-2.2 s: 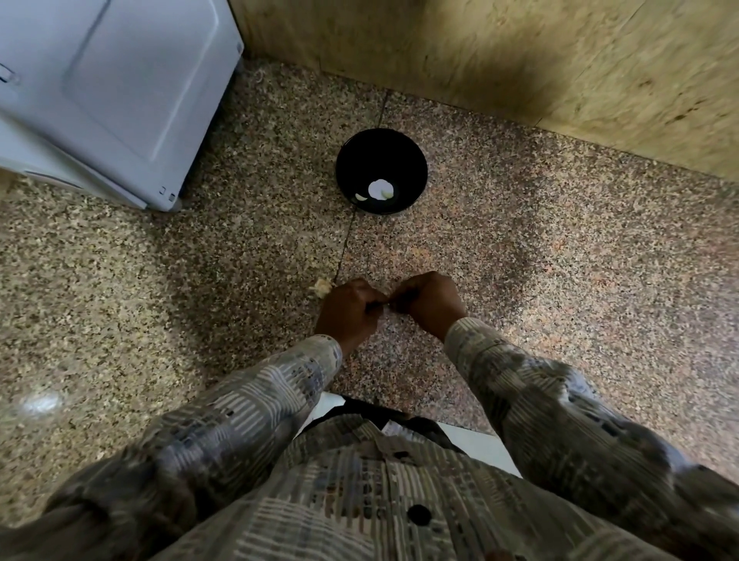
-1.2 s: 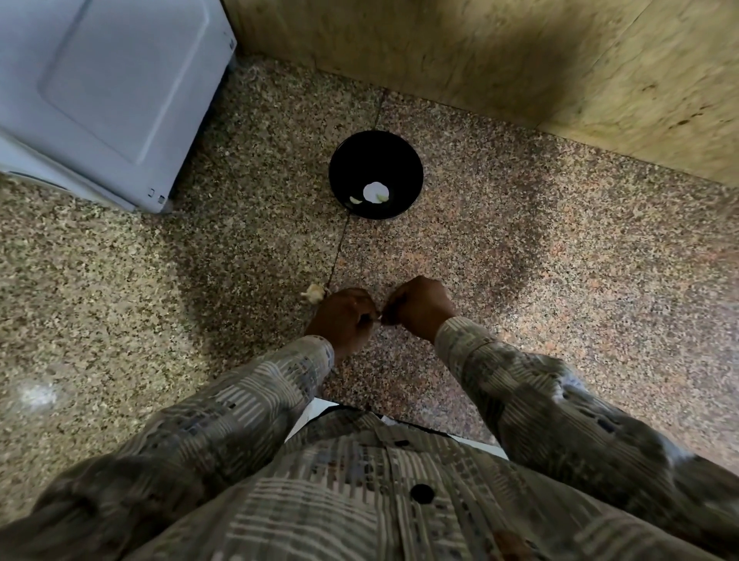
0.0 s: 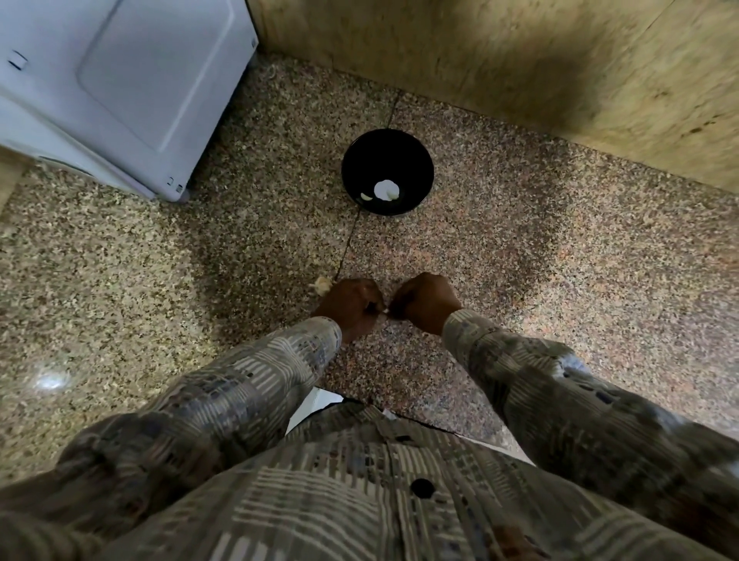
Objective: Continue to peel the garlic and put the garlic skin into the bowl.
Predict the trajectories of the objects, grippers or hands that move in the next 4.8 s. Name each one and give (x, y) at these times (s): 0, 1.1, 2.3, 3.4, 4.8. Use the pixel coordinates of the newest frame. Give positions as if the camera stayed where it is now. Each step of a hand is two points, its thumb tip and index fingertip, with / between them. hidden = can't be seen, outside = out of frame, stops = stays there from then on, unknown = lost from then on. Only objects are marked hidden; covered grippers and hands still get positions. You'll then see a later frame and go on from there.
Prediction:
garlic clove: (386, 311) (424, 282) (486, 324) (393, 280) (391, 264)
left hand: (375, 314)/(379, 310) (416, 283)/(425, 273) (498, 359)/(505, 349) (380, 285)/(389, 283) (371, 375)/(385, 387)
right hand: (389, 310)/(391, 307) (434, 291)/(428, 289) (528, 340)/(510, 341) (410, 282)/(403, 292) (394, 308)/(387, 310)

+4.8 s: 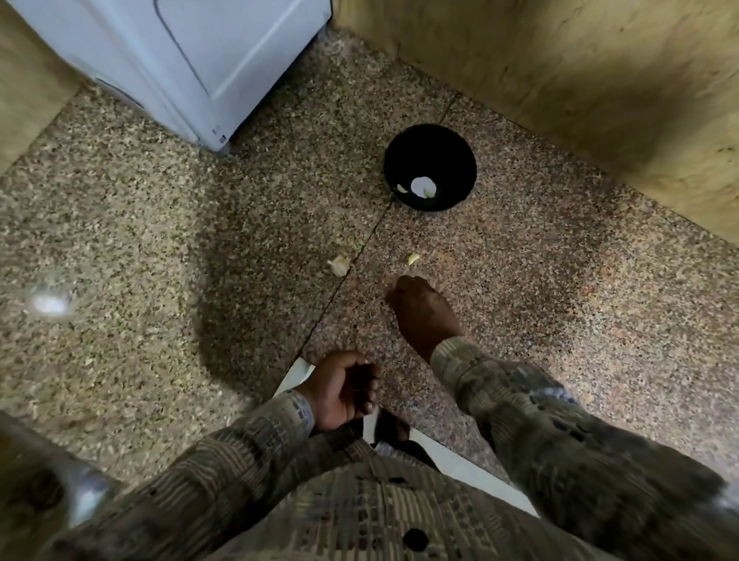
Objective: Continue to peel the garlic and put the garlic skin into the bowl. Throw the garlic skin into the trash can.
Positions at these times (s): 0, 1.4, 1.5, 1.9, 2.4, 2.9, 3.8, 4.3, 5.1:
left hand: (367, 363)/(379, 377) outside outside outside outside outside outside outside outside/(249, 496)
right hand: (405, 303)/(398, 303) outside outside outside outside outside outside outside (354, 554)/(346, 459)

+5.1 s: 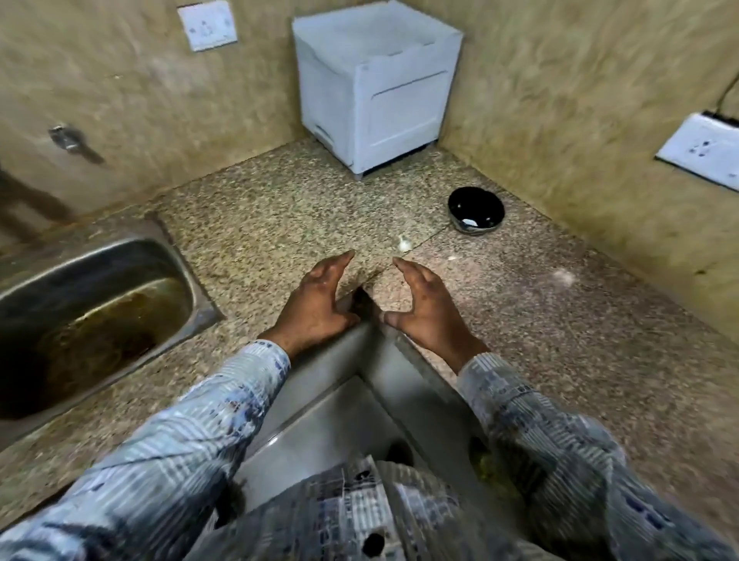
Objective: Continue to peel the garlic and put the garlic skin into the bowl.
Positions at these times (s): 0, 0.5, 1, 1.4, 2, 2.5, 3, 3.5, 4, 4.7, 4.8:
garlic bulb: (404, 245) (404, 245) (405, 242) (408, 247) (423, 250) (426, 250) (429, 243) (407, 241) stops
garlic clove: (453, 258) (453, 258) (451, 262) (455, 262) (473, 230) stops
garlic clove: hidden hidden hidden hidden hidden hidden (436, 240) (442, 266) stops
left hand: (358, 317)/(348, 251) (420, 269)/(413, 226) (407, 246)/(398, 235) (410, 250)/(410, 244) (425, 255)/(428, 246) (423, 256)/(432, 246) (427, 247)/(433, 237) (404, 241)/(411, 233) (437, 254)/(433, 267) (430, 263)/(432, 265) (431, 263)/(433, 265)
right hand: (383, 318)/(397, 261) (464, 260)/(475, 245) (453, 257)/(451, 256) (459, 250)/(457, 243) (441, 246)/(440, 241) (431, 249)/(434, 246) (438, 242)/(441, 240) (442, 270)/(444, 265) (441, 268)/(442, 272) (445, 267)/(441, 263) (448, 264)/(442, 265)

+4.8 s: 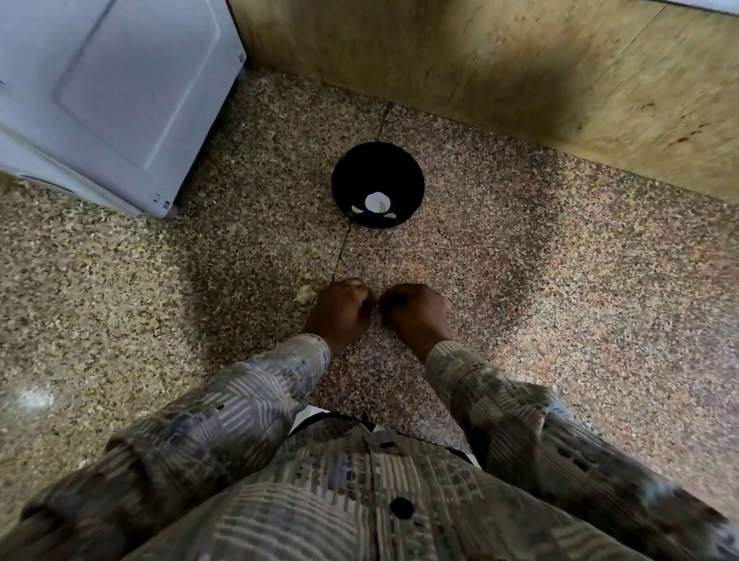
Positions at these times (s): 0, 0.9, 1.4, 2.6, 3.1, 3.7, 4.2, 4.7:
garlic clove: (378, 304) (381, 309) (419, 327) (549, 417) (547, 389) (436, 340) (377, 283) (366, 272)
garlic skin scraps: hidden hidden hidden hidden (509, 381) (426, 321) (384, 292) (388, 292)
left hand: (365, 310)/(368, 308) (367, 308)/(373, 306) (402, 320)/(411, 317) (516, 404)/(507, 376) (514, 394)/(504, 369) (442, 352)/(433, 320) (366, 280)/(375, 283) (360, 273)/(368, 279)
right hand: (388, 302)/(382, 306) (389, 306)/(386, 313) (426, 312)/(421, 316) (543, 391)/(524, 387) (542, 368)/(521, 361) (434, 326)/(432, 328) (391, 290)/(381, 284) (394, 295)/(387, 288)

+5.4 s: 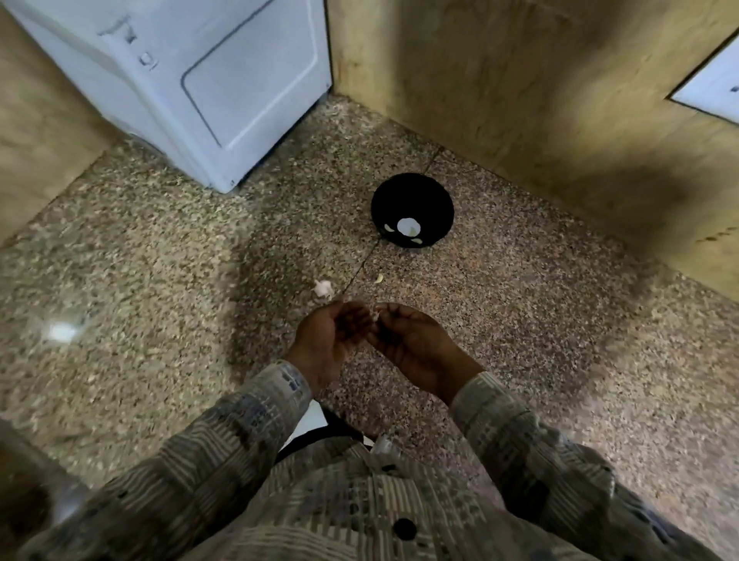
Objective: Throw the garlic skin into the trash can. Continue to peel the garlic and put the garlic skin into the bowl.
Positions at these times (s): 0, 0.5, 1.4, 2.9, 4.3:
garlic skin scraps: (375, 317) (324, 431) outside hidden hidden
left hand: (344, 302)/(364, 309) (241, 450)/(271, 435) outside outside outside
right hand: (380, 318)/(375, 311) (319, 442)/(312, 438) outside outside outside

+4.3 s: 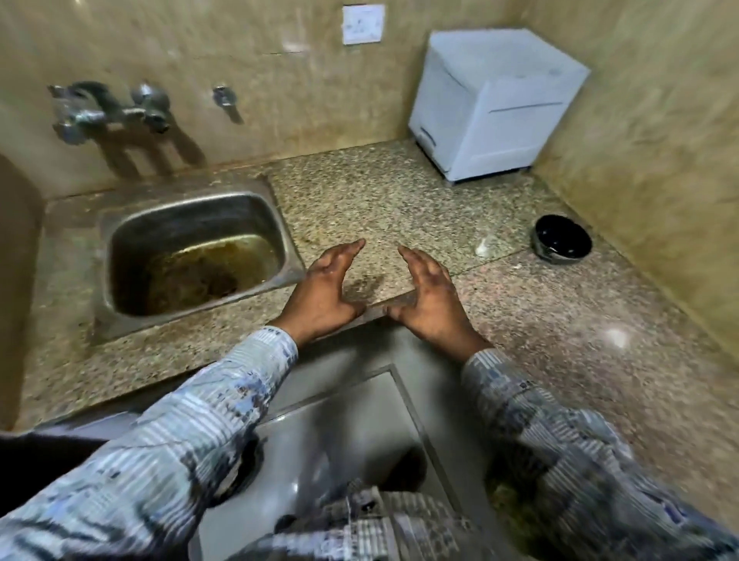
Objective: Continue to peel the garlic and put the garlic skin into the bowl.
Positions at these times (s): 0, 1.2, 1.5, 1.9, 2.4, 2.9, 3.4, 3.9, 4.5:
garlic bulb: (482, 249) (485, 243) (486, 245) (508, 248) (523, 243) (495, 242) (476, 237) stops
garlic clove: hidden hidden hidden hidden (525, 249) (519, 268) (510, 277) (513, 280) (511, 283)
left hand: (371, 307)/(368, 239) (485, 250)/(479, 235) (485, 247)/(487, 245) (503, 250)/(510, 247) (522, 250)/(528, 245) (495, 247)/(494, 245) (506, 272)/(512, 270) (506, 276)/(510, 279) (504, 277)/(508, 282)
right hand: (392, 310)/(409, 248) (527, 267)/(517, 259) (523, 261)/(519, 264) (561, 237)/(559, 233) (527, 251)/(526, 249) (521, 274)/(520, 268) (514, 283)/(512, 283) (517, 281)/(514, 280) (514, 288)/(515, 288)

